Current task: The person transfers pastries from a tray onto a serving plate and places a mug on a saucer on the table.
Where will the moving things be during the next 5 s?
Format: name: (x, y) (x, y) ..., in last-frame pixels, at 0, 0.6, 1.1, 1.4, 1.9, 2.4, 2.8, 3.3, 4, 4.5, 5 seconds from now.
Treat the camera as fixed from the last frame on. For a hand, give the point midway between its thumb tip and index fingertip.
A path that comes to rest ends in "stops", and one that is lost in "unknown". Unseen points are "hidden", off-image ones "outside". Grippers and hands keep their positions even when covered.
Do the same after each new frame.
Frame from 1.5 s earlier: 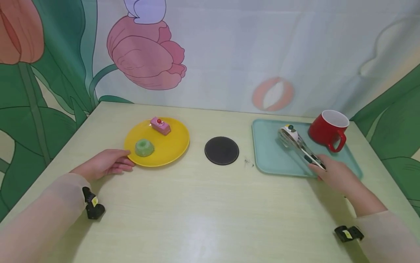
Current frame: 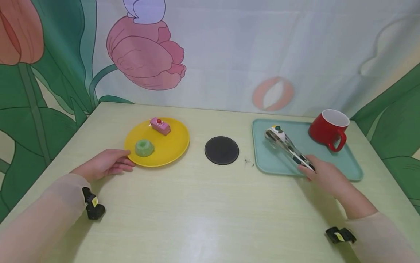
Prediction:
metal tongs: (301, 160) (292, 159) (286, 158) (282, 158) (268, 156) (253, 156) (245, 154) (235, 152) (224, 152) (218, 151) (210, 152)
white roll cake: (278, 134) (267, 133) (260, 133) (256, 133) (241, 134) (225, 135) (217, 134) (207, 134) (196, 134) (190, 135) (182, 136)
right hand: (291, 164) (284, 162) (279, 161) (275, 160) (264, 158) (250, 157) (243, 156) (234, 153) (225, 155) (219, 155) (212, 154)

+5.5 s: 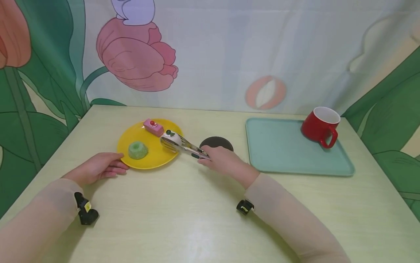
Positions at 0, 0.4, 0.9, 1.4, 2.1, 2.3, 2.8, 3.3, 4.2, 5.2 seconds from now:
metal tongs: (198, 153) (193, 154) (188, 155) (185, 152) (185, 151) (187, 151) (191, 153) (201, 155) (217, 156) (236, 158)
white roll cake: (171, 139) (167, 140) (163, 142) stops
right hand: (201, 156) (197, 158) (193, 160) (191, 155) (192, 155) (194, 156) (199, 158) (206, 160) (221, 158) (238, 161)

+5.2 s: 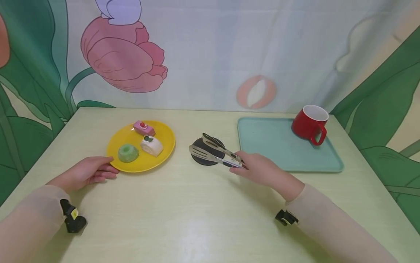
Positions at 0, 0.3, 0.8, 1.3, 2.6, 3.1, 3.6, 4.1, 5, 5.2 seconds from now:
metal tongs: (228, 159) (231, 158) (236, 160) (244, 159) (262, 160) (270, 161) (278, 162) (286, 163) (296, 166) (300, 168)
right hand: (230, 161) (233, 162) (238, 162) (244, 161) (260, 164) (267, 164) (274, 166) (281, 168) (289, 171) (293, 171)

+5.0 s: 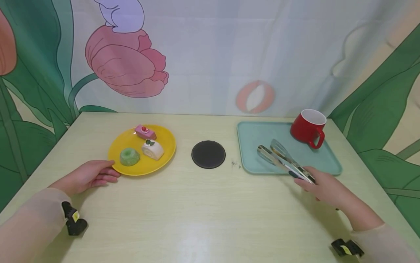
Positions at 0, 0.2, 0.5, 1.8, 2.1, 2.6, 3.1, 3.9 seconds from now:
metal tongs: (295, 169) (299, 170) (306, 170) (319, 174) (322, 175) (324, 176) (326, 178) (326, 179)
right hand: (288, 173) (292, 173) (297, 174) (310, 178) (312, 178) (315, 179) (317, 181) (317, 183)

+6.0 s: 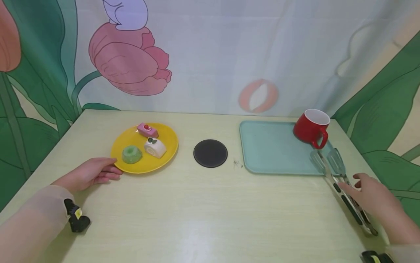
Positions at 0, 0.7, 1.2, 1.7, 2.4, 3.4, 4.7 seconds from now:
red mug: (312, 127) (312, 127) (312, 127) (311, 127) (310, 127) (313, 127) (298, 125)
left hand: (127, 160) (127, 160) (127, 160) (126, 160) (127, 160) (159, 185) (205, 181)
right hand: (336, 176) (319, 140) unknown

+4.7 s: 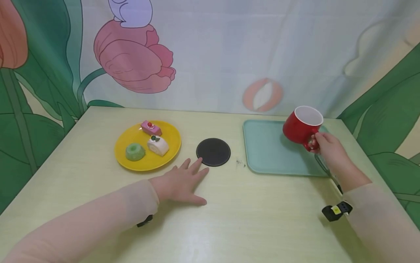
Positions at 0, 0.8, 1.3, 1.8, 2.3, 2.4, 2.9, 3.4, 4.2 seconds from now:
red mug: (303, 126) (289, 136) (283, 138) (276, 139) (269, 139) (267, 139) (259, 138) (248, 139) (235, 143)
right hand: (303, 135) (293, 144) (288, 148) (283, 149) (276, 149) (274, 149) (267, 148) (258, 148) (245, 151)

